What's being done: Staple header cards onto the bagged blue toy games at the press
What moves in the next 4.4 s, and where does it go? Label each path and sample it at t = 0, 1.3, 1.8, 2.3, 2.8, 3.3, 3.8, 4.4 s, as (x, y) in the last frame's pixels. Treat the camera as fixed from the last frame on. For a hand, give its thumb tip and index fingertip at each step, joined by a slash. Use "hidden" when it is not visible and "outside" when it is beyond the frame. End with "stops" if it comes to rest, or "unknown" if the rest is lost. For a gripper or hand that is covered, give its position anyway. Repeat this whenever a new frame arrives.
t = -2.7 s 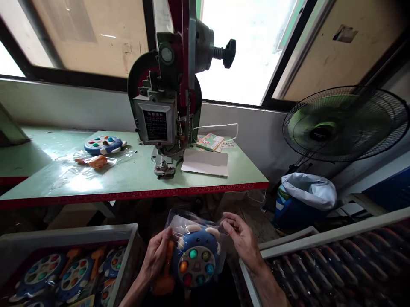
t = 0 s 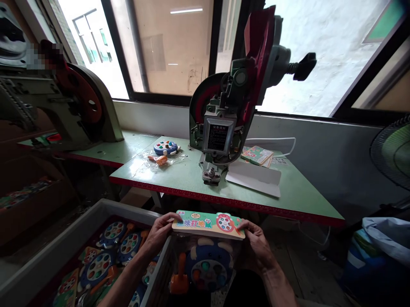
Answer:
bagged blue toy game with orange hammer: (208, 267) (211, 261) (220, 213) (225, 205) (220, 203) (211, 201) (200, 198) (193, 199)
printed header card with white back: (209, 223) (210, 219) (224, 181) (228, 170) (222, 166) (209, 165) (199, 163) (191, 164)
left hand: (177, 219)/(180, 219) (183, 223)/(185, 219) (199, 180)/(199, 179) (205, 166)/(201, 164) (201, 164)/(195, 163) (191, 163)/(183, 163) (178, 162)/(170, 164) (169, 162)/(161, 164)
right hand: (240, 225)/(239, 229) (240, 223)/(241, 220) (250, 187)/(254, 187) (251, 173)/(255, 174) (246, 171)/(250, 172) (234, 167)/(239, 169) (219, 180)/(218, 183) (211, 177)/(211, 181)

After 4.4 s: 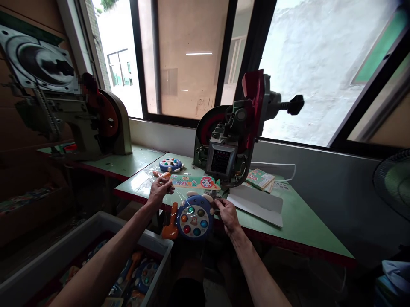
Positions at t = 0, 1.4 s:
right hand: (214, 197)/(213, 202) (229, 236)/(231, 235)

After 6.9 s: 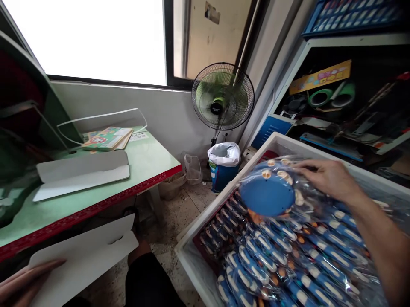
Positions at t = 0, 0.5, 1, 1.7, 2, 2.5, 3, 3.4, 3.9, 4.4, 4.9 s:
printed header card with white back: hidden hidden hidden (74, 300) (78, 301) (85, 295) (93, 294) (99, 293) (100, 293) (127, 258) outside
bunch of bagged blue toy games: (269, 191) (228, 244) (213, 251) (211, 246) (206, 262) (206, 262) (206, 262) (206, 262) (206, 262) hidden hidden
bagged blue toy game with orange hammer: hidden hidden hidden hidden (214, 242) (214, 242) (214, 242) (214, 242) (211, 243) (134, 272) outside
right hand: (295, 168)/(294, 169) (240, 228)/(234, 229) (210, 233)/(207, 237) (188, 261)/(183, 253) (225, 257)/(218, 231) (229, 253)/(227, 246) (224, 238)/(224, 242) (222, 245)/(220, 234) (221, 237)/(226, 240) (144, 262)/(157, 268) (107, 253)/(115, 240)

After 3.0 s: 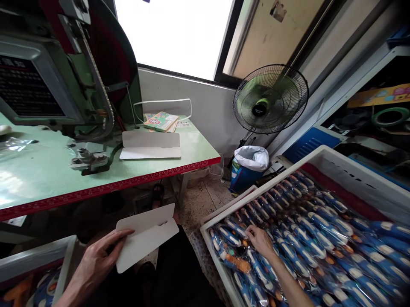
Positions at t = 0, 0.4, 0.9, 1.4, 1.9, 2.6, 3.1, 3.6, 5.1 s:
printed header card with white back: (151, 235) (154, 236) (157, 236) (178, 217) (115, 239) (106, 252) (104, 249) hidden (71, 246)
bagged blue toy game with orange hammer: (238, 230) (237, 230) (242, 229) (190, 227) (146, 248) (129, 259) (115, 263) (99, 284) (87, 305)
right hand: (248, 231)/(246, 235) (244, 236)/(242, 226) (251, 227)/(254, 231) (199, 222)/(205, 230) (172, 207)/(172, 201) (143, 237)/(142, 227) (90, 236)/(94, 251) (144, 227)/(151, 222) (125, 220)/(126, 224)

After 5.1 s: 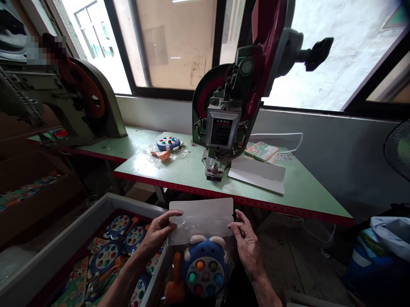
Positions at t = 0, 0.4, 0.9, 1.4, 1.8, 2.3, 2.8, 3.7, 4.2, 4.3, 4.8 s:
printed header card with white back: (201, 220) (206, 216) (204, 212) (204, 211) (204, 212) (202, 221) (203, 219) (231, 164) (231, 163) (230, 162) (212, 156)
bagged blue toy game with orange hammer: (204, 271) (207, 269) (203, 267) (205, 265) (205, 266) (204, 264) (204, 263) (228, 200) (228, 199) (228, 198) (213, 194)
left hand: (177, 223)/(181, 215) (180, 219)/(180, 210) (178, 214)/(182, 214) (178, 215)/(180, 212) (178, 218)/(179, 208) (175, 221)/(178, 221) (179, 221)/(181, 217) (209, 161)/(204, 160) (210, 159)/(203, 158) (209, 158)/(202, 158) (194, 156)/(186, 158)
right hand: (232, 224)/(228, 228) (234, 225)/(231, 228) (235, 221)/(236, 228) (234, 219)/(238, 214) (234, 220)/(237, 207) (236, 225)/(231, 223) (233, 224)/(233, 219) (257, 174)/(261, 174) (256, 172)/(260, 172) (255, 171)/(259, 171) (238, 164)/(242, 165)

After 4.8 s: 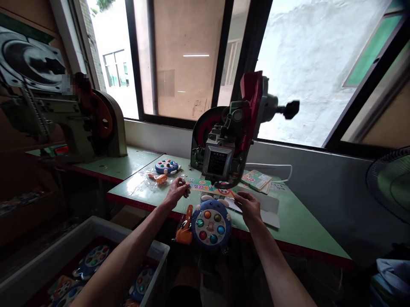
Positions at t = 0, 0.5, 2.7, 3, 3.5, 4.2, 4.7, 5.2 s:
printed header card with white back: (210, 187) (201, 186) outside outside outside hidden hidden hidden
bagged blue toy game with orange hammer: (209, 225) (200, 223) hidden outside hidden hidden hidden hidden
printed header card with white back: (266, 207) (266, 207) (266, 207) (266, 207) (257, 196) outside outside (258, 298)
left hand: (192, 183)/(185, 184) (182, 184)/(174, 184) unknown
right hand: (235, 194)/(238, 195) (221, 203)/(220, 206) (251, 228)/(255, 224) (261, 201)/(265, 188) (270, 197)/(267, 198) outside outside outside

